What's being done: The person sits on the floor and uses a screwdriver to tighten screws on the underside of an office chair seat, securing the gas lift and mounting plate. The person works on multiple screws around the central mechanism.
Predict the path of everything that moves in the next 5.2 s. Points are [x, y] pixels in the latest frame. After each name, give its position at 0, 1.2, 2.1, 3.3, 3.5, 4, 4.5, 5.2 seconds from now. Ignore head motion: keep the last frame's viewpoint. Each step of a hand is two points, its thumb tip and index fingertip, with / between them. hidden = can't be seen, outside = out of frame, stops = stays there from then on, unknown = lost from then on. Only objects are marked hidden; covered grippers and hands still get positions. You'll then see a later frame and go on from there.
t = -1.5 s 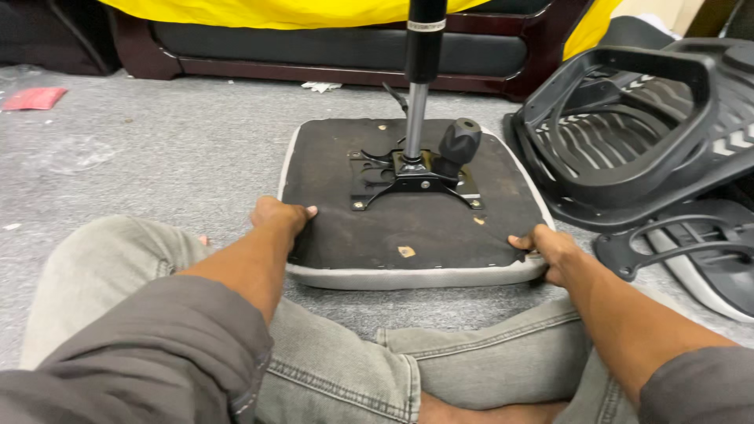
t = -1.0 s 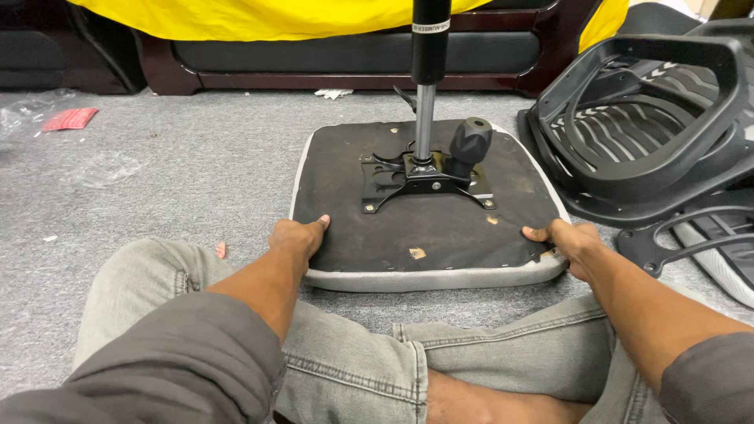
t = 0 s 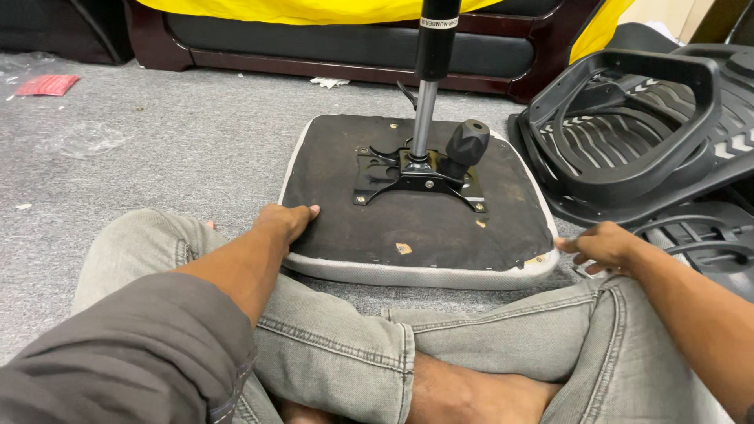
black-handled screwdriver: hidden hidden [580, 213] [443, 162] [427, 159] [398, 148] [394, 151] [384, 153]
silver mounting screw: [359, 199] [359, 199] [359, 199] [359, 199] [359, 199] [359, 199] [359, 199] [374, 208]
left hand: [315, 209]/[287, 223] [330, 203]/[307, 190] [318, 201]/[274, 196] [325, 227]/[304, 236] [329, 228]/[304, 234] [365, 227]/[369, 189] [368, 234]/[372, 194] [369, 234]/[370, 198]
right hand: [554, 242]/[566, 250] [661, 322]/[661, 321] [607, 237]/[607, 226] [433, 157]/[448, 114] [419, 150]/[435, 108] [388, 141]/[408, 102] [381, 135]/[409, 106] [371, 123]/[394, 99]

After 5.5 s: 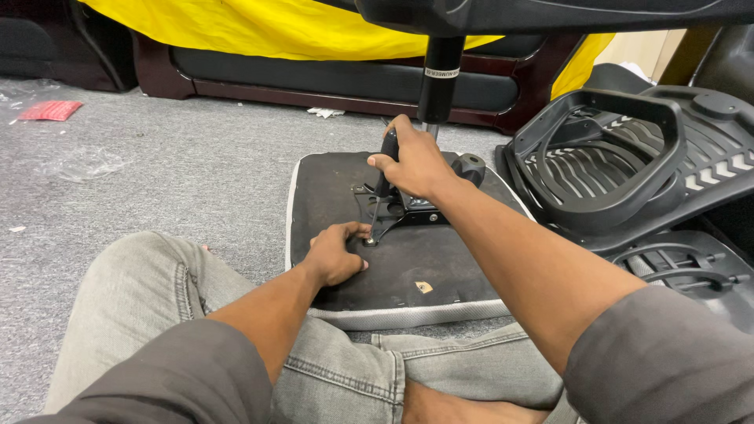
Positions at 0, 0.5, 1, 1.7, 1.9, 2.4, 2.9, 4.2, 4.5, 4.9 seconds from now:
right hand: [372, 160]/[392, 139] [370, 164]/[386, 140] [365, 175]/[357, 154] [371, 166]/[367, 139] [362, 158]/[367, 133] [380, 154]/[373, 119] [370, 153]/[368, 122] [366, 159]/[363, 131] stops

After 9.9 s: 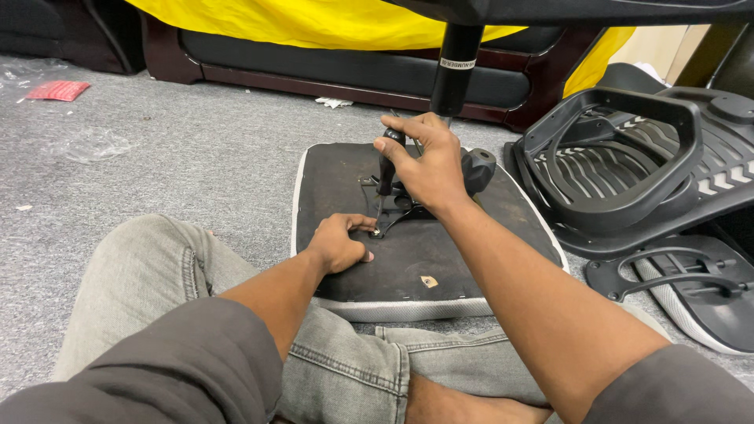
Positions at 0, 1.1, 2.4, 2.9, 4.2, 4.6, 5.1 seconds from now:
right hand: [377, 145]/[383, 118] [386, 146]/[387, 123] [386, 150]/[396, 120] [391, 148]/[395, 121] [395, 146]/[392, 122] [386, 148]/[387, 123] [378, 149]/[386, 123]

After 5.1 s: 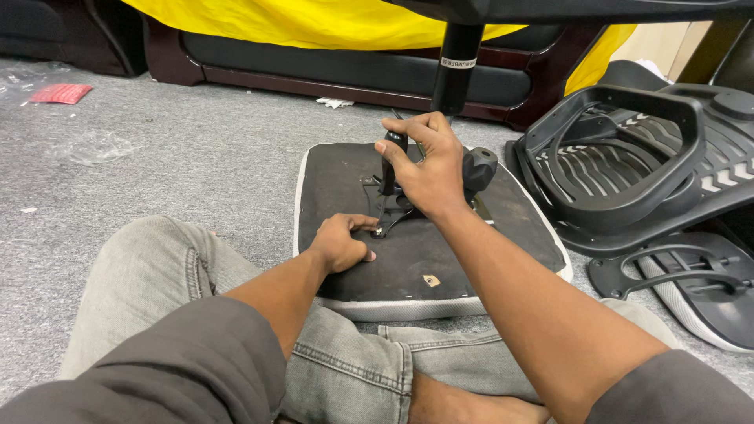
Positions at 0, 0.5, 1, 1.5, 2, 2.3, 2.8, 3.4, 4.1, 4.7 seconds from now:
right hand: [378, 148]/[386, 122] [392, 145]/[396, 115] [398, 142]/[399, 113] [389, 144]/[395, 120] [401, 145]/[399, 113] [392, 148]/[396, 118] [397, 144]/[392, 115] [393, 143]/[398, 124] [391, 148]/[400, 123] [405, 140]/[403, 115]

